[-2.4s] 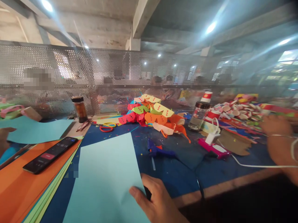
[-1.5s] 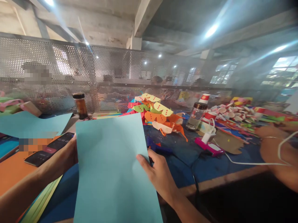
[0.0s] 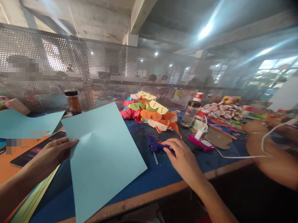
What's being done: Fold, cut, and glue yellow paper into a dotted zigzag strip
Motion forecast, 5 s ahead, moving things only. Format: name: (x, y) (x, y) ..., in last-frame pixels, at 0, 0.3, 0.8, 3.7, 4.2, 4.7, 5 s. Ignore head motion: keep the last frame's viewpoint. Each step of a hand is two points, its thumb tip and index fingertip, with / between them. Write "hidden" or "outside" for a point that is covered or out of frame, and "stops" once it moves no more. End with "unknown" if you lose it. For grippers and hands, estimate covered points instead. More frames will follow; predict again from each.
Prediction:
light blue paper sheet: (101, 155) (101, 154) (97, 163) hidden (101, 151) stops
left hand: (83, 141)/(84, 139) (84, 144)/(83, 140) (81, 149)/(82, 142) unknown
right hand: (165, 148)/(162, 146) (120, 199)/(117, 179) (113, 207)/(111, 183) unknown

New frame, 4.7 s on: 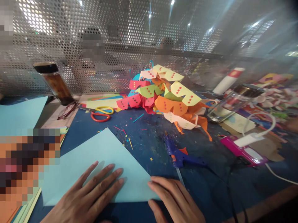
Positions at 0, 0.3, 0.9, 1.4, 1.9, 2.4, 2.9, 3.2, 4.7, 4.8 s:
left hand: (114, 219)/(124, 181) (115, 218)/(124, 180) (113, 219)/(126, 185) (109, 219)/(124, 189) (109, 219)/(125, 189) (108, 219)/(125, 190) stops
right hand: (155, 196)/(148, 184) (156, 196)/(148, 183) (163, 197)/(154, 185) (177, 201)/(168, 192) (178, 200)/(170, 198) (178, 201)/(171, 201) (175, 199)/(172, 201) (177, 200)/(176, 207) (178, 202)/(178, 208) (179, 203)/(178, 209)

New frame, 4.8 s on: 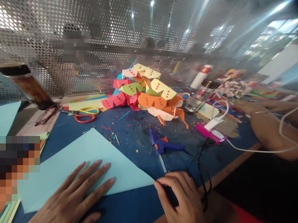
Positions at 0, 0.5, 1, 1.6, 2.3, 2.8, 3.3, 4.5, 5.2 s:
left hand: (99, 209)/(113, 183) (100, 210)/(113, 181) (100, 215)/(113, 181) outside/(114, 182) outside/(119, 188) outside/(120, 188) outside/(119, 188) outside/(119, 189) outside/(118, 190)
right hand: (161, 182)/(160, 186) (160, 180)/(161, 188) (160, 181)/(160, 190) (160, 182)/(159, 189) (161, 184)/(159, 189) (161, 184)/(159, 185) (161, 184)/(159, 187) (125, 216)/(121, 195) (163, 199)/(153, 192)

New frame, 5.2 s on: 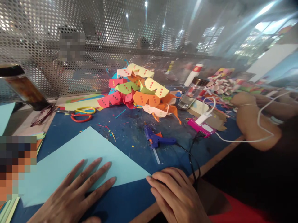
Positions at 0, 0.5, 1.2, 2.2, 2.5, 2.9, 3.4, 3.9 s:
light blue paper sheet: (84, 165) (86, 162) (90, 153) (90, 153) (90, 151) (90, 151) (91, 150) (92, 148)
left hand: (100, 221)/(115, 181) (99, 216)/(113, 183) (111, 219)/(126, 193) (94, 220)/(109, 194) outside/(92, 196) outside/(65, 205) outside/(43, 218) outside/(40, 205)
right hand: (156, 186)/(147, 180) (141, 189)/(134, 184) (142, 191)/(135, 190) (143, 190)/(135, 189) (142, 189)/(134, 189) (141, 190)/(134, 188) (141, 190)/(133, 186) (141, 189)/(133, 186)

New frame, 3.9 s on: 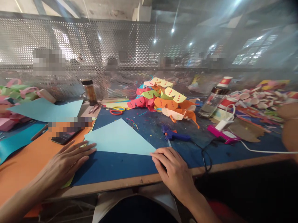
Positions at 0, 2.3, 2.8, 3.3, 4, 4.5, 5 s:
light blue paper sheet: (119, 138) (120, 149) stops
tea bottle with dark lid: (90, 92) (93, 93) (92, 90) (91, 88) (110, 111) (111, 112) (110, 109)
left hand: (87, 160)/(97, 150) (98, 82)/(94, 81) unknown

